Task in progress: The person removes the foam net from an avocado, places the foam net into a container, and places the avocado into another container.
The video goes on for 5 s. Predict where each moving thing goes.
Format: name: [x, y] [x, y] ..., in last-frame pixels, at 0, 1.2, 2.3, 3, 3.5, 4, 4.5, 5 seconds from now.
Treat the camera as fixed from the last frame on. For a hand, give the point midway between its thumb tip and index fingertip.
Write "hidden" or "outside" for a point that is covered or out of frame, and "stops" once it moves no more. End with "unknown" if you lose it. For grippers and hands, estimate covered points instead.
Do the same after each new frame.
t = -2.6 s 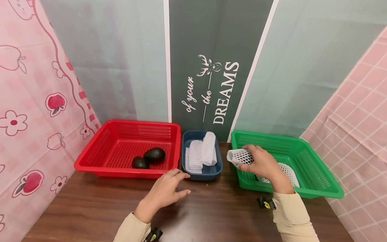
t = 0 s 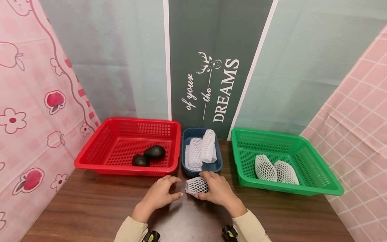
left hand: [184, 190] [188, 190] [195, 187] [196, 189] [193, 191] stops
right hand: [202, 187] [219, 185] [220, 190] [221, 189] [222, 192] [224, 192] [224, 193] [217, 187]

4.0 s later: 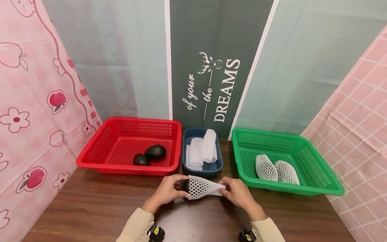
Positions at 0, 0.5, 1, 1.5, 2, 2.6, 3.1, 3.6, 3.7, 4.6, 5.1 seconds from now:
dark green avocado: [195, 187] [194, 188] [193, 185] [193, 185] [192, 186] [188, 187] [182, 187] [181, 187] [180, 187] [170, 188] [164, 187]
white foam net: [204, 188] [205, 189] [204, 186] [200, 187] [199, 186] [201, 187] [210, 187] [210, 186] [210, 184] [205, 156] [196, 149]
left hand: [193, 189] [192, 191] [192, 188] [193, 188] [193, 189] [188, 191] [182, 191] [180, 191] [180, 191] [169, 192] [162, 192]
right hand: [224, 191] [225, 193] [217, 187] [210, 187] [211, 188] [216, 188] [225, 187] [225, 185] [226, 183] [218, 159] [207, 151]

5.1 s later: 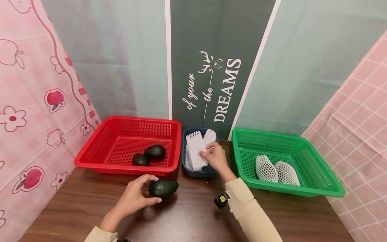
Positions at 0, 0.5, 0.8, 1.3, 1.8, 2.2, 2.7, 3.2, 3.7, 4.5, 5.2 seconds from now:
dark green avocado: [164, 188] [160, 189] [160, 189] [159, 186] [160, 176] [159, 167] [156, 158] [162, 159] stops
left hand: [161, 193] [157, 194] [158, 194] [156, 191] [156, 181] [156, 170] [154, 160] [156, 156] [167, 162] [182, 171] [193, 179]
right hand: [207, 152] [204, 151] [204, 153] [201, 159] [193, 161] [189, 161] [180, 161] [181, 162] [190, 165] [220, 164] [241, 161]

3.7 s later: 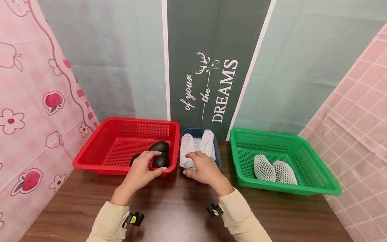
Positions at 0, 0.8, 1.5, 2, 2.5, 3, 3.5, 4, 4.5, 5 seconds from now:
dark green avocado: [264, 169] [264, 169] [264, 169] [264, 169] [261, 166] [261, 166] [261, 166] [260, 166] [257, 167] [260, 157]
white foam net: [264, 168] [264, 168] [264, 168] [264, 168] [258, 164] [259, 164] [260, 165] [258, 165] [255, 165] [258, 156]
left hand: [165, 163] [180, 171] [191, 179] [195, 179] [201, 182] [208, 187] [213, 189] [208, 191] [207, 190] [207, 184]
right hand: [188, 165] [218, 164] [239, 161] [249, 162] [255, 163] [262, 163] [266, 165] [266, 169] [264, 168] [266, 159]

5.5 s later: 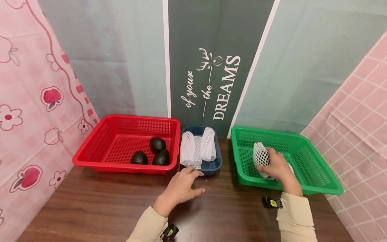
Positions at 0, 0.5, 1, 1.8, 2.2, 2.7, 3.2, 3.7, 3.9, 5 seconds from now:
dark green avocado: [262, 157] [260, 157] [251, 159] [228, 172] [220, 177] [208, 183] [198, 186] [195, 187] [198, 186] [203, 184]
white foam net: [261, 155] [259, 156] [250, 158] [226, 171] [219, 176] [206, 182] [197, 186] [194, 187] [197, 186] [202, 184]
left hand: [207, 184] [202, 186] [194, 186] [179, 187] [174, 188] [169, 189] [162, 189] [162, 191] [163, 190] [179, 186]
right hand: [267, 158] [265, 158] [257, 160] [235, 173] [227, 177] [214, 184] [204, 188] [202, 189] [204, 188] [217, 186]

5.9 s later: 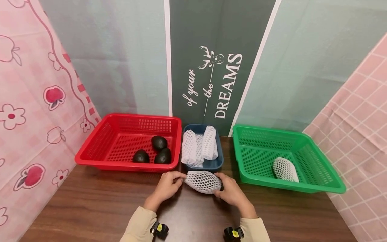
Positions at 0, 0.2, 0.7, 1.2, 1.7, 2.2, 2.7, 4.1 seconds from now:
left hand: [187, 180] [190, 183] [196, 186] [195, 186] [195, 187] [195, 185] [195, 186] [199, 184]

